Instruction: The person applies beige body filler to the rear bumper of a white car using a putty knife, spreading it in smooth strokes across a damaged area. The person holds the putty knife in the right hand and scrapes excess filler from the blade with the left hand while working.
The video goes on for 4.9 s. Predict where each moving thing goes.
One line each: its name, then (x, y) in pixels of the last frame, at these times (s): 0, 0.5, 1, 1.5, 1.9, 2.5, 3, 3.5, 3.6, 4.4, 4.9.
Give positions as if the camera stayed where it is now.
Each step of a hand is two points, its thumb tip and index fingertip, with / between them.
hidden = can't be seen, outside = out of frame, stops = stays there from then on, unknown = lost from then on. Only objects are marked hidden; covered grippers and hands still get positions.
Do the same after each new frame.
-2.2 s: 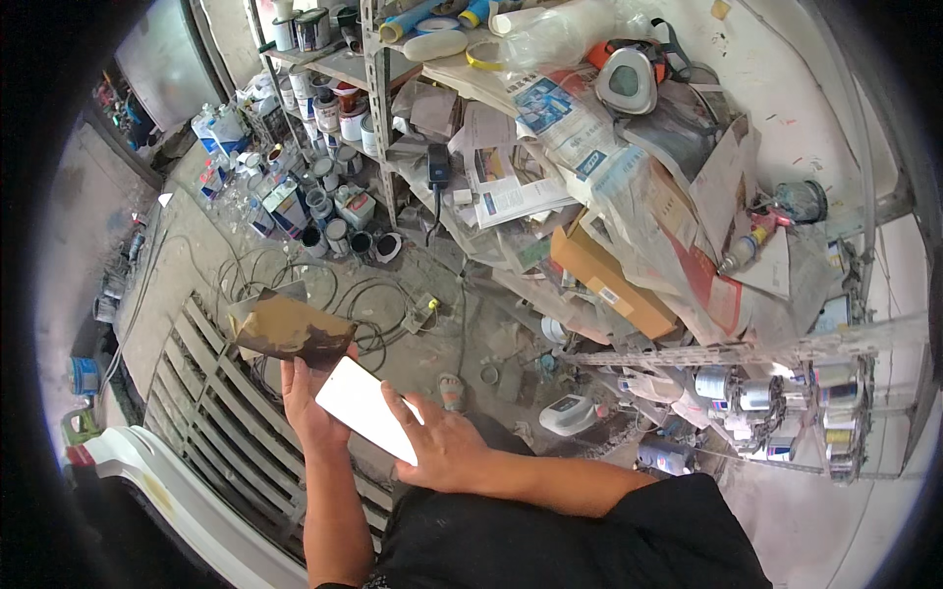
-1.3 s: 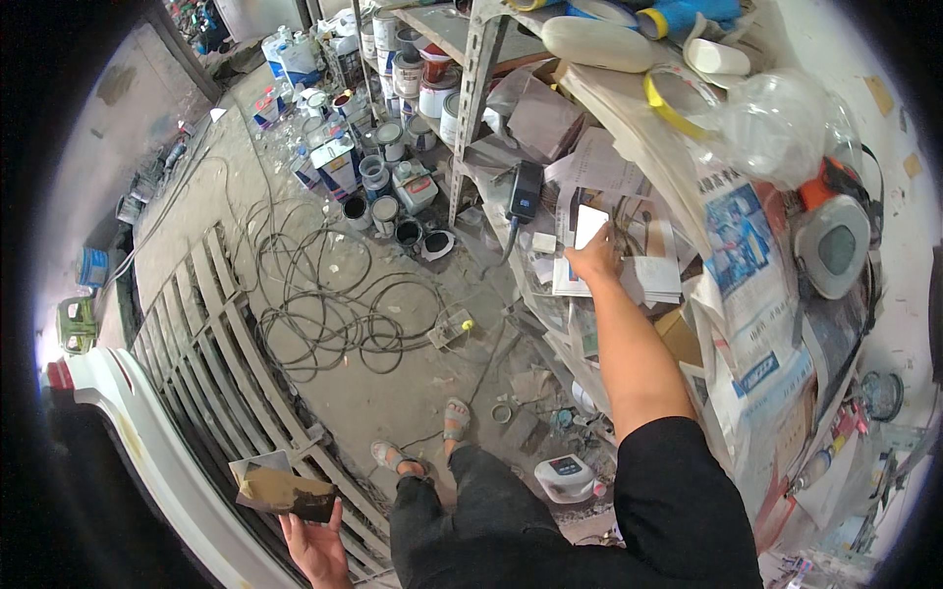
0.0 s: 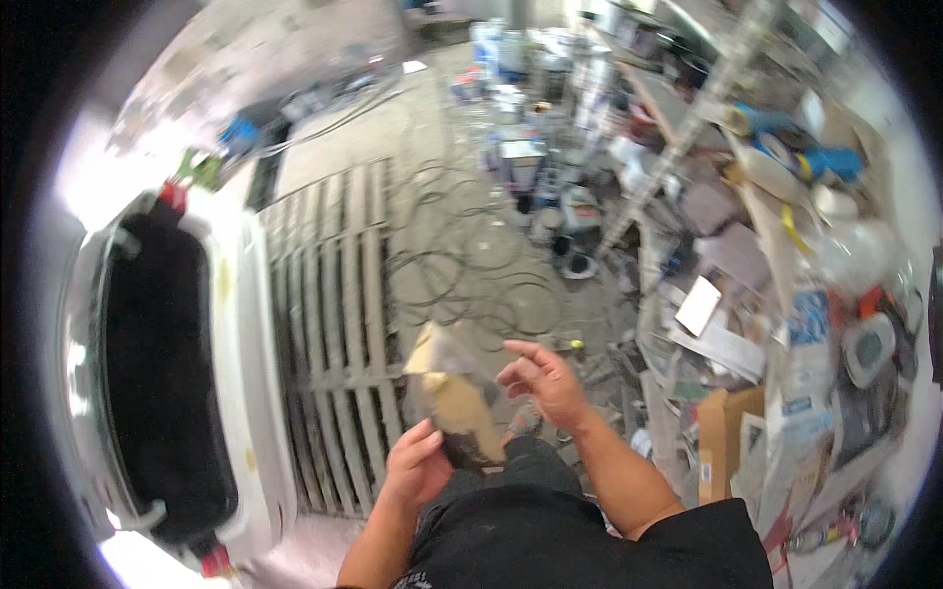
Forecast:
metal plate loaded with beige filler: (463, 418) (358, 473) (274, 506) (279, 545) (291, 547) (322, 546) (323, 548) (325, 547) (325, 547) (326, 544) (316, 540)
dark metal putty spreader: (438, 353) (314, 420) (250, 437) (270, 481) (264, 473) (263, 467) (263, 467) (260, 459) (259, 458) (258, 444) (255, 439)
left hand: (435, 433)/(456, 408) (334, 488)/(355, 464) (277, 523)/(274, 503) (283, 557)/(277, 546) (289, 554)/(289, 546) (320, 554)/(320, 548) (320, 555)/(322, 551) (323, 555)/(324, 549) (323, 554)/(324, 549) (323, 552)/(325, 546) (314, 547)/(315, 541)
right hand: (514, 368)/(501, 347) (333, 414)/(317, 408) (243, 429)/(240, 428) (257, 477)/(267, 472) (270, 482)/(260, 469) (276, 483)/(260, 475) (275, 483)/(262, 476) (274, 475)/(260, 469) (272, 473)/(260, 469) (272, 460)/(258, 456) (270, 453)/(255, 449)

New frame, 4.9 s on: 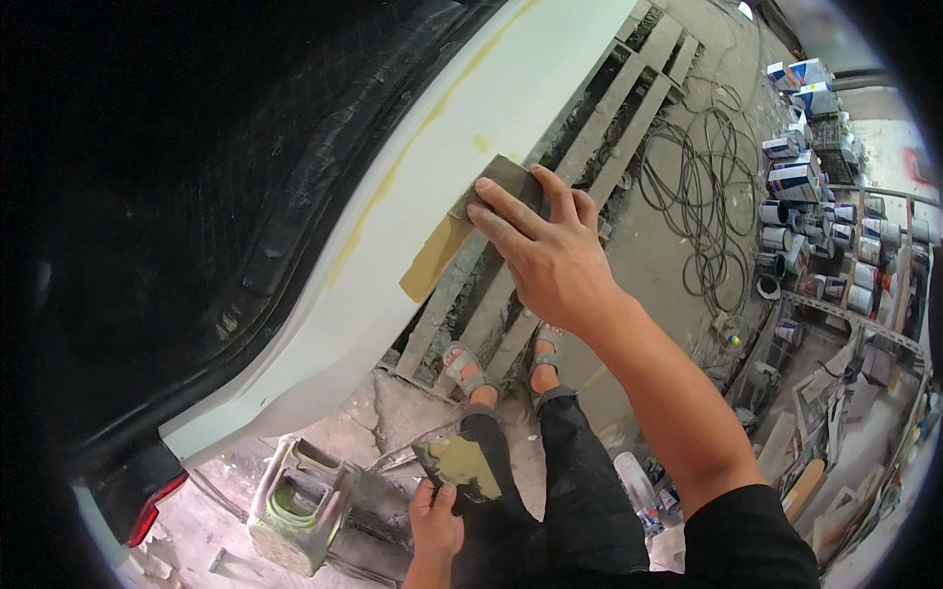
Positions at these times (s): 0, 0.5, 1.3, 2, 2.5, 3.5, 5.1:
metal plate loaded with beige filler: (458, 468) (387, 405) (353, 437) (354, 427) stops
dark metal putty spreader: (501, 194) (498, 406) (429, 313) (444, 336) (528, 198) (483, 257) (428, 332)
left hand: (449, 485)/(449, 468) (371, 428)/(361, 399) (339, 460)/(333, 433) (345, 449)/(337, 423) stops
right hand: (523, 256)/(483, 219) (505, 452)/(476, 419) (428, 374)/(409, 324) (440, 392)/(425, 351) (515, 255)/(516, 212) (469, 292)/(466, 250) (421, 385)/(408, 340)

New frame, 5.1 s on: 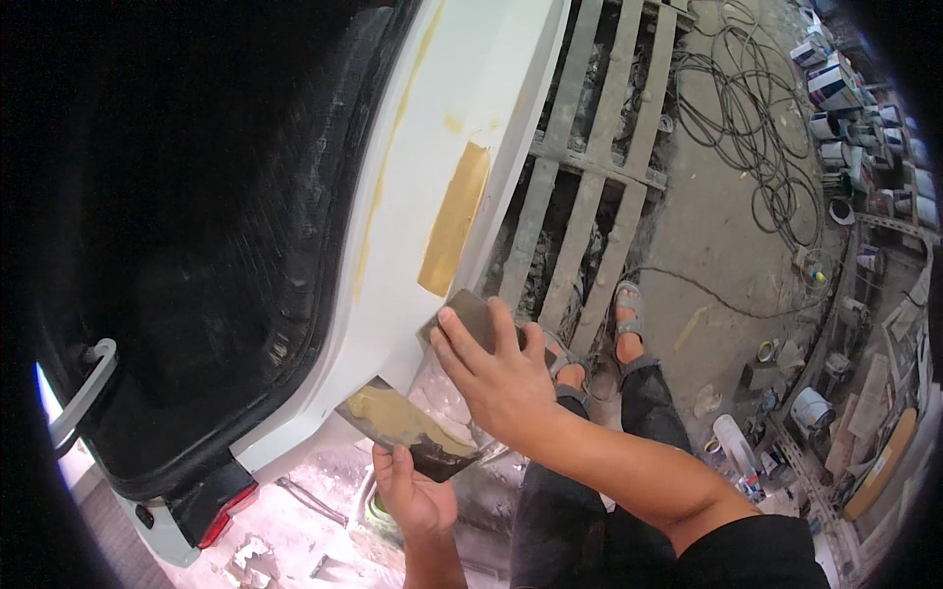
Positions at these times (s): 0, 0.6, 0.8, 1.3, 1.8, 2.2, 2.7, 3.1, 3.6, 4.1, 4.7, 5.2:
metal plate loaded with beige filler: (408, 428) (405, 421) (402, 402) (415, 427) (479, 453) (415, 487) (417, 492) (428, 494) (522, 473) (513, 394) (471, 360) (516, 375)
dark metal putty spreader: (464, 324) (483, 288) (483, 423) (486, 227) (484, 394) (407, 442) (413, 439) (416, 436) (497, 400) (577, 293) (554, 134) (487, 110)
left hand: (397, 447)/(391, 421) (394, 439)/(390, 414) (399, 426)/(396, 397) (401, 440)/(396, 412) (454, 459)/(463, 424) (404, 490)/(406, 464) (399, 502)/(407, 469) (404, 498)/(411, 462) (487, 481)/(493, 434) (520, 431)/(486, 382) (476, 398)/(463, 373) (511, 404)/(507, 378)
right hand: (467, 377)/(444, 335) (492, 333)/(471, 293) (513, 437)/(480, 400) (478, 267)/(486, 210) (501, 355)/(465, 321) (419, 274)/(480, 211) (452, 260)/(488, 178) (418, 383)/(393, 322) (517, 378)/(474, 345) (613, 372)/(574, 331) (587, 198)/(542, 163) (513, 163)/(473, 139)

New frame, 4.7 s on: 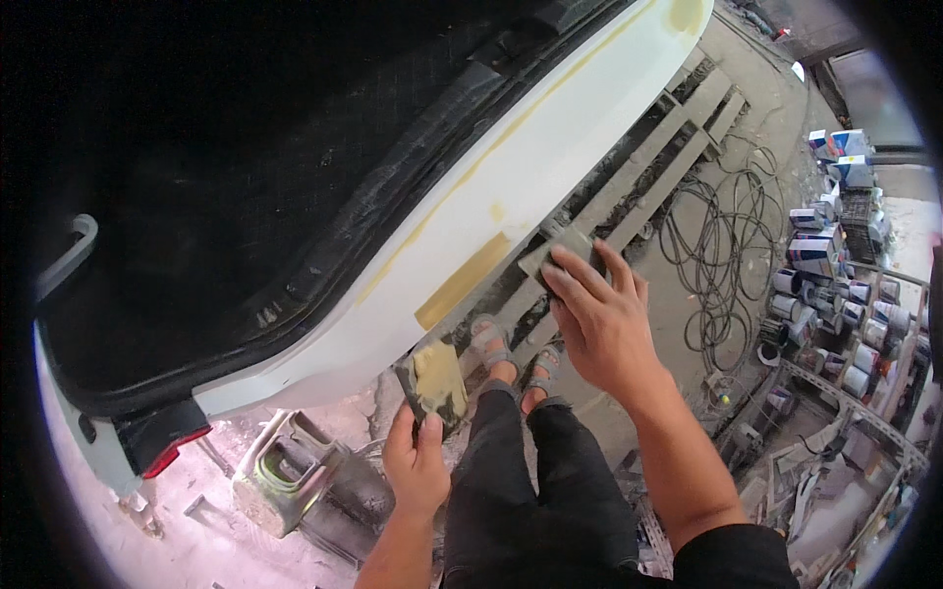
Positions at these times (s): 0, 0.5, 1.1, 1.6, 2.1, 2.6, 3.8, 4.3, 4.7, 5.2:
metal plate loaded with beige filler: (435, 386) (458, 405) (450, 399) (399, 366) (394, 378) (400, 367) (406, 373) (405, 369) (395, 371) (407, 363)
dark metal putty spreader: (566, 258) (527, 210) (534, 232) (516, 312) (505, 252) (522, 271) (546, 246) (556, 258) (550, 245) (527, 250)
left hand: (431, 416)/(424, 393) (449, 426)/(449, 404) (440, 417)/(442, 393) (393, 395)/(372, 352) (390, 398)/(376, 363) (393, 388)/(378, 352) (410, 400)/(381, 363) (405, 392)/(380, 354) (395, 393)/(364, 356) (405, 385)/(381, 342)
right hand: (565, 311)/(548, 276) (526, 260)/(506, 225) (518, 290)/(509, 246) (521, 360)/(499, 323) (492, 301)/(481, 250) (510, 317)/(501, 273) (540, 304)/(523, 259) (550, 306)/(533, 268) (555, 264)/(542, 240) (528, 264)/(528, 233)

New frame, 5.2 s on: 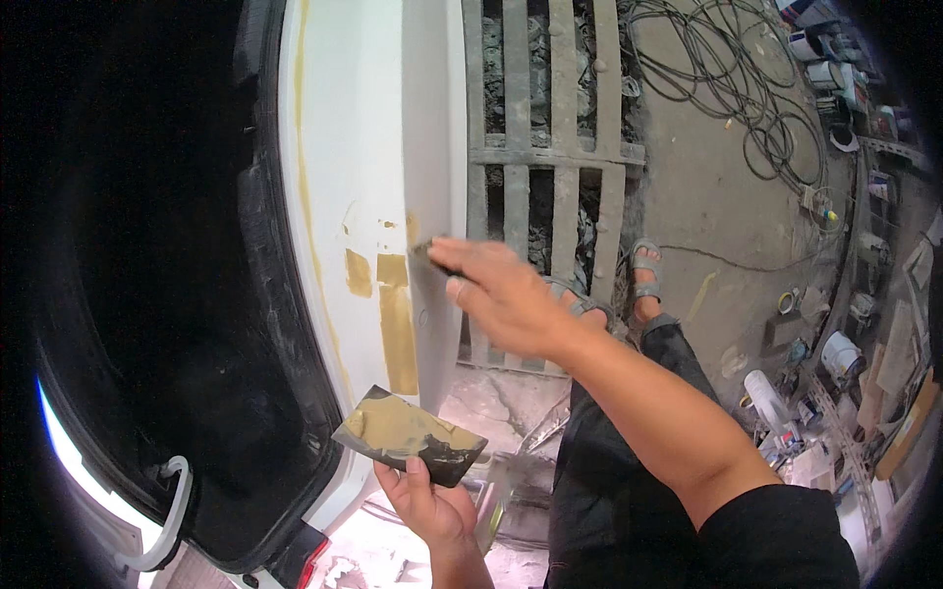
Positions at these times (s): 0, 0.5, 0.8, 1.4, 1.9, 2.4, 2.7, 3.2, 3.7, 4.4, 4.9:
metal plate loaded with beige filler: (410, 436) (410, 438) (406, 434) (370, 414) (375, 423) (378, 418) (375, 417) (377, 420) (384, 413) (373, 434) (365, 446)
dark metal putty spreader: (441, 261) (437, 211) (429, 264) (456, 223) (441, 202) (432, 227) (440, 207) (424, 207) (469, 403) (503, 369) (444, 288)
left hand: (413, 459)/(380, 430) (415, 463)/(382, 434) (410, 457)/(377, 424) (365, 435)/(341, 400) (378, 449)/(345, 411) (380, 445)/(347, 409) (378, 445)/(346, 409) (378, 447)/(346, 409) (390, 441)/(356, 402) (388, 460)/(348, 444) (372, 470)/(331, 442)
right hand: (449, 277)/(433, 240) (455, 248)/(437, 205) (442, 302)/(426, 265) (466, 277)/(452, 242) (443, 271)/(432, 234) (436, 279)/(421, 240) (450, 267)/(442, 223) (437, 253)/(428, 209) (511, 438)/(473, 412) (516, 410)/(491, 383) (450, 326)/(437, 293)

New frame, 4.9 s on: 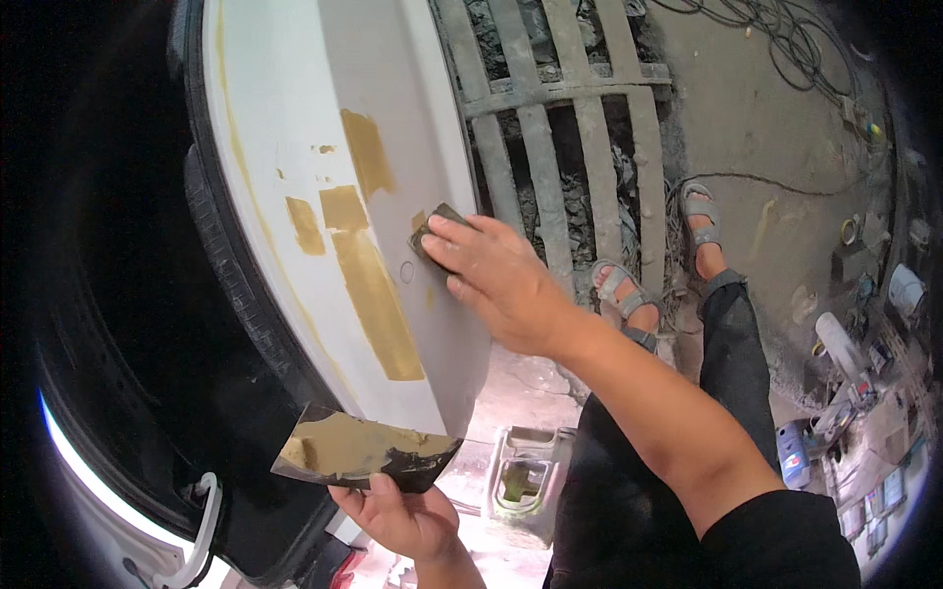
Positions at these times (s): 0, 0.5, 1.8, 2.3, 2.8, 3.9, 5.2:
metal plate loaded with beige filler: (365, 449) (386, 449) (394, 458) (389, 458) (385, 461) (378, 472) hidden
dark metal putty spreader: (442, 236) (435, 250) (437, 283) (438, 284) (444, 303) (440, 264) hidden
left hand: (374, 480)/(326, 446) (398, 481)/(348, 448) (400, 491)/(355, 459) (394, 490)/(353, 457) (389, 490)/(351, 458) (378, 500)/(345, 464) unknown
right hand: (460, 284)/(433, 243) (447, 295)/(418, 257) (462, 333)/(437, 292) (458, 335)/(431, 295) (458, 351)/(431, 316) (465, 336)/(434, 303) unknown

